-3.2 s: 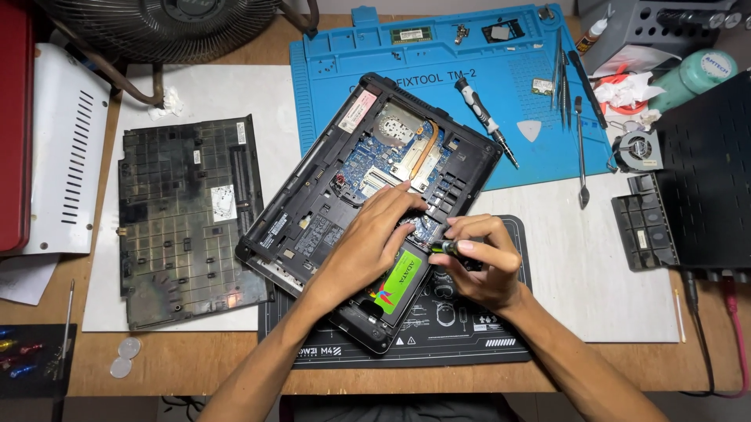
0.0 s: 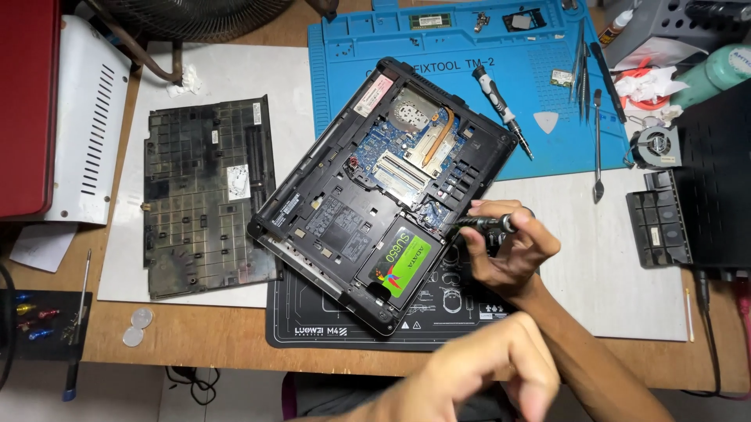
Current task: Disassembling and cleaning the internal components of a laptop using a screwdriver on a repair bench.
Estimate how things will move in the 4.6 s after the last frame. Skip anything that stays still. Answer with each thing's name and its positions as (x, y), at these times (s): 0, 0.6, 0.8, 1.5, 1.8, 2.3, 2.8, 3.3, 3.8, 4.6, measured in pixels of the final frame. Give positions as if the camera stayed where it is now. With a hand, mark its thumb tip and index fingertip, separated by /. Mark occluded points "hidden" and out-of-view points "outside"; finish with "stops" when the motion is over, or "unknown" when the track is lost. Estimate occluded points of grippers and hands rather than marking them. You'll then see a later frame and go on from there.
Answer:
open black laptop: (383, 197) (383, 197) (383, 197) (383, 196) (382, 194) (385, 193) (381, 196) (378, 196) (374, 196) (386, 223)
black screwdriver with silver cap: (485, 223) (550, 153) (565, 138) stops
left hand: (556, 417)/(519, 390) (468, 248)/(466, 250) (462, 246)/(441, 255) (424, 213)/(470, 180) (436, 226)/(472, 201) (463, 208)/(479, 196) (350, 122)/(329, 145) (328, 132)/(317, 134) (321, 134)/(315, 158) (294, 196)/(295, 184)
right hand: (464, 229)/(513, 218) (534, 151)/(551, 157) (557, 142)/(580, 132) (516, 168)/(518, 153) (465, 205)/(460, 192) (477, 199)/(484, 212) (496, 163)/(505, 153) (488, 168)/(497, 151) (488, 167)/(496, 152) (506, 162)/(512, 147)

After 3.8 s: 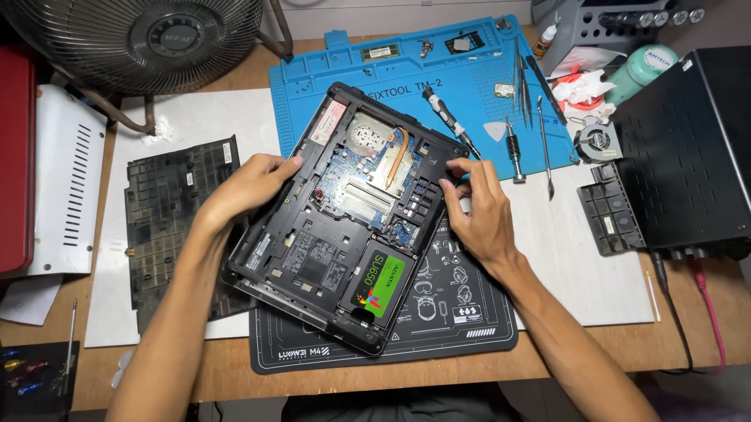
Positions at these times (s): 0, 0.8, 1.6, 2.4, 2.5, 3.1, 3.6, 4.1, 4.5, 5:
open black laptop: (345, 218) (359, 242) (338, 214) (350, 212) stops
left hand: (292, 166)/(289, 189) (268, 227)/(270, 216) (284, 252)/(264, 255) (327, 282)/(313, 271) (324, 289)/(316, 273) (297, 300)/(313, 275) (311, 290)/(315, 291) (309, 182)/(313, 215) (304, 117)/(305, 112) (297, 126)/(301, 124)
right hand: (445, 181)/(450, 167) (458, 174)/(462, 160) (456, 178)/(452, 173) (449, 179)/(448, 174) (448, 178)/(447, 173) (447, 182)/(447, 171) (447, 181)/(447, 171) (446, 179)/(446, 173) stops

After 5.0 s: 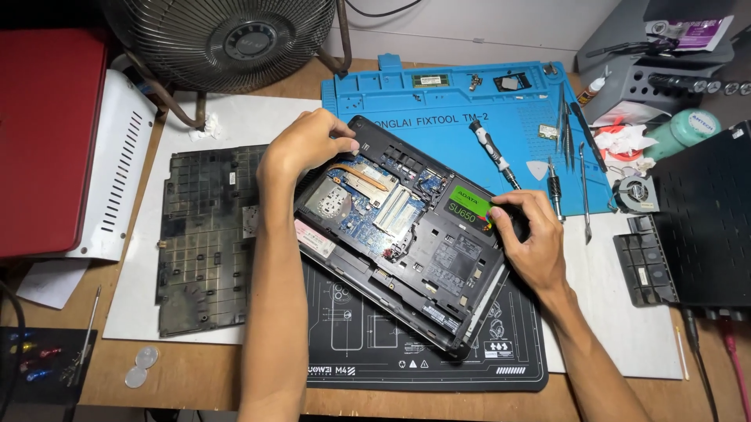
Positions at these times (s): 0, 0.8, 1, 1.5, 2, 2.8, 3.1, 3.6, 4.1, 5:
left hand: (352, 142)/(354, 141) (350, 141)/(344, 151) (334, 130)/(329, 145) (388, 143)/(379, 121) (390, 145)/(380, 124) (389, 145)/(381, 114) (389, 145)/(381, 114) stops
right hand: (495, 209)/(495, 201) (496, 147)/(509, 147) (485, 159)/(503, 152) (480, 156)/(502, 152) (478, 151)/(501, 151) stops

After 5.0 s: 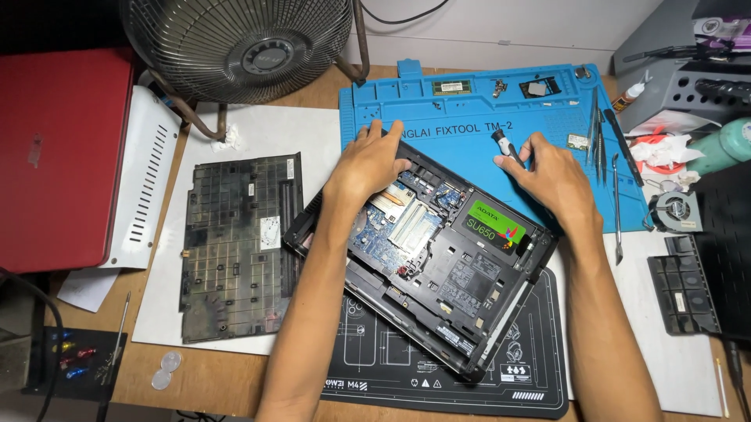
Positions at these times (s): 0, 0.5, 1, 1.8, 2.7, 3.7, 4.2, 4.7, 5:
dark metal tweezers: (600, 150) (600, 150) (600, 150) (600, 150) (600, 150) (601, 130) stops
left hand: (405, 164)/(397, 127) (404, 165)/(396, 131) (404, 164)/(396, 125) (404, 165)/(396, 125) (405, 161)/(408, 141) (461, 188)/(459, 175) stops
right hand: (498, 162)/(524, 166) (498, 160)/(524, 167) (496, 161)/(523, 167) (496, 161)/(523, 166) (497, 160)/(523, 165) (599, 140)/(607, 136) (602, 153)/(607, 133) (597, 153)/(604, 137) (587, 155)/(606, 140)

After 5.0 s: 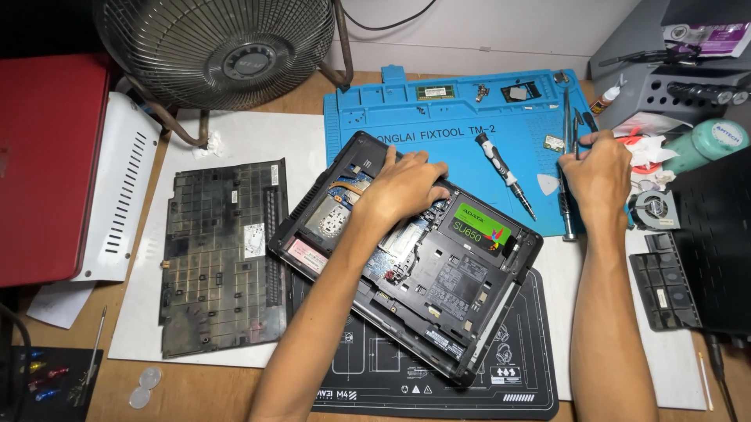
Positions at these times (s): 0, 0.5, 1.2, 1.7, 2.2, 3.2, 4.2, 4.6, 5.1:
white and black screwdriver: (506, 173) (506, 173) (506, 173) (506, 173) (506, 173) (506, 173) (505, 173) (498, 156) (516, 128)
dark metal tweezers: (577, 134) (576, 136) (540, 114) (527, 115) (523, 117) (516, 135) (516, 156) stops
left hand: (448, 194)/(445, 176) (447, 195)/(444, 176) (447, 196)/(444, 178) (446, 196)/(444, 176) (447, 196)/(445, 174) (437, 186)/(434, 177) (325, 149)/(347, 144) (340, 150)/(335, 145) (363, 154)/(361, 140)
right hand: (568, 156)/(585, 142) (571, 157)/(583, 148) (531, 118)/(538, 111) (520, 121)/(524, 111) (516, 120)/(515, 113) (521, 142)/(517, 131) (488, 156)/(497, 147) (488, 152)/(488, 140) (514, 116)/(517, 104)

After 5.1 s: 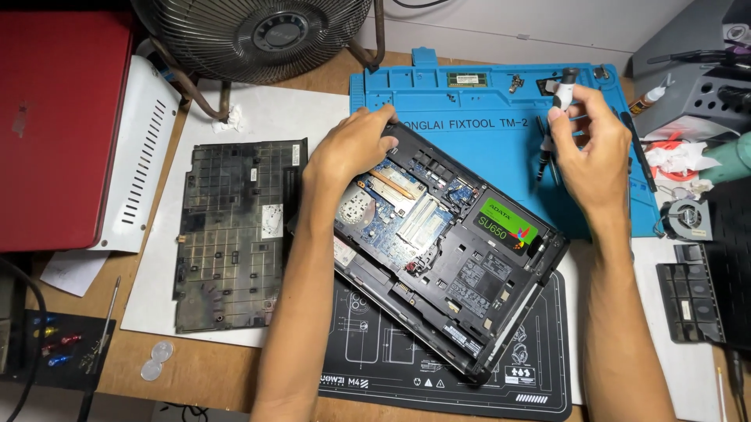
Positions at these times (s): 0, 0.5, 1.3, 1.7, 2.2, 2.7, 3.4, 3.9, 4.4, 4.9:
black screwdriver with silver cap: (594, 213) (594, 213) (594, 213) (594, 213) (594, 213) (604, 207) (542, 159) (527, 155) (495, 145) (495, 129)
white and black screwdriver: (555, 123) (581, 159) (563, 163) stops
left hand: (392, 139)/(390, 124) (413, 142)/(409, 125) (406, 137)/(408, 125) (453, 154)/(457, 146) (507, 197)/(503, 193) (507, 204)/(503, 198) (478, 175)/(478, 164) (377, 134)/(372, 113) (363, 121)/(371, 105) (366, 119)/(373, 111)
right hand: (558, 111)/(561, 97) (571, 145)/(582, 131) (545, 140)/(539, 145) (592, 143)/(578, 138) (624, 168)/(624, 173) (593, 204)/(613, 205) (531, 169)/(540, 163) (521, 169)/(523, 156) (487, 158)/(490, 136) (487, 135)/(487, 123)

